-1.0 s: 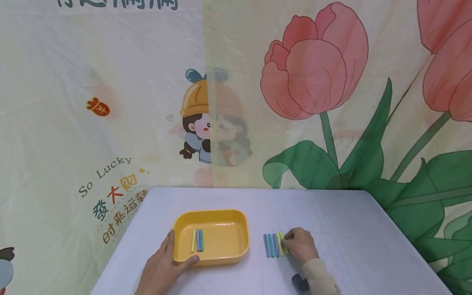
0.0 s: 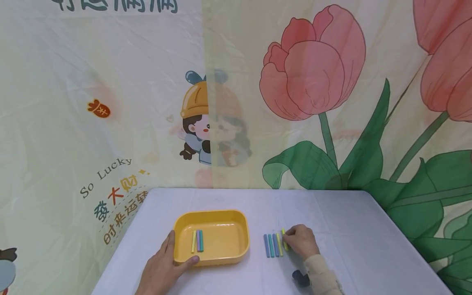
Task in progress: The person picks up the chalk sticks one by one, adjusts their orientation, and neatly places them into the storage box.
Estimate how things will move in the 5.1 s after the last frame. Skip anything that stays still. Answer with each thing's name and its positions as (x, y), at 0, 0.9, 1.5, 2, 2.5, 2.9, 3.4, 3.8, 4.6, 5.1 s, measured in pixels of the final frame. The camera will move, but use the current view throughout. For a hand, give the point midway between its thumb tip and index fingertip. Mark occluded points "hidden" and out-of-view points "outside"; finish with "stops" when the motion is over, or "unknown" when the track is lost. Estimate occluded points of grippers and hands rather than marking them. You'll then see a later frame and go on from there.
yellow-green chalk stick: (285, 240) (270, 235) (251, 230) (234, 224) (222, 224) (215, 226) (210, 230) (208, 234) (203, 240) (203, 241)
right hand: (285, 240) (270, 234) (249, 229) (232, 224) (221, 224) (213, 227) (208, 231) (205, 235) (201, 239) (201, 241)

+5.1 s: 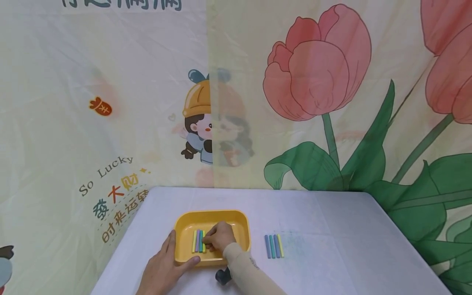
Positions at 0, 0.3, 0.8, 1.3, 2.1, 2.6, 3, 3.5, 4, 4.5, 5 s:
right hand: (201, 241) (203, 241) (211, 237) (221, 233) (245, 234) (278, 234) (281, 243) stops

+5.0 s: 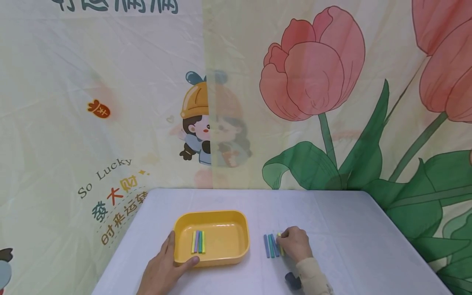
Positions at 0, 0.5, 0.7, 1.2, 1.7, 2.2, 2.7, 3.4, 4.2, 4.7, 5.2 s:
pale yellow chalk stick: (281, 243) (274, 240) (270, 238) (250, 231) (238, 226) (224, 228) (213, 233) (206, 239) stops
right hand: (279, 242) (274, 238) (269, 236) (249, 227) (236, 224) (222, 225) (210, 229) (203, 236) (203, 235) (207, 233) (216, 230)

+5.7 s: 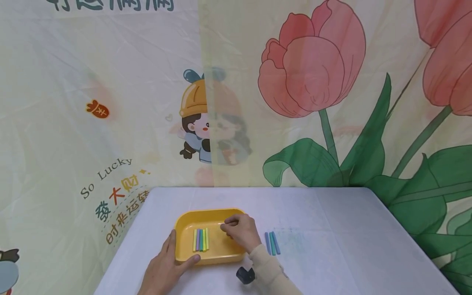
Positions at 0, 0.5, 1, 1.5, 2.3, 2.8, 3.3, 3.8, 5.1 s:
blue chalk stick: (276, 243) (276, 243) (276, 243) (276, 243) (277, 243) (276, 242) (276, 241) (276, 238) (255, 229)
right hand: (221, 227) (231, 222) (250, 222) (274, 231) (275, 241) (275, 240) (275, 240) (274, 237) (253, 227)

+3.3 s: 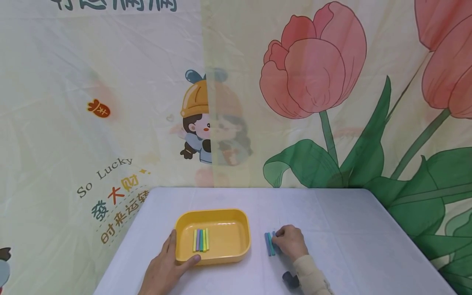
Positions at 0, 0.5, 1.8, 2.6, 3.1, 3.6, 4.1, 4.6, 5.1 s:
blue chalk stick: (276, 242) (276, 239) (256, 230) (236, 224) (220, 220) (213, 226) (211, 234) stops
right hand: (275, 241) (274, 238) (253, 227) (233, 221) (219, 217) (211, 224) (208, 232) stops

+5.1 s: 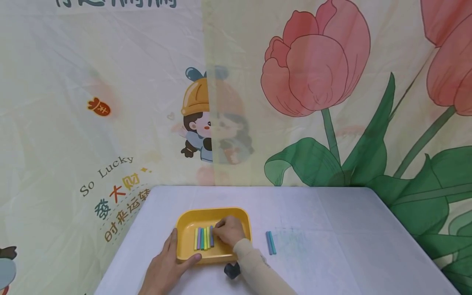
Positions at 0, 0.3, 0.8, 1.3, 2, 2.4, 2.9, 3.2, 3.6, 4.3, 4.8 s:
right hand: (211, 232) (214, 232) (220, 228) (236, 222) (267, 229) (274, 236) stops

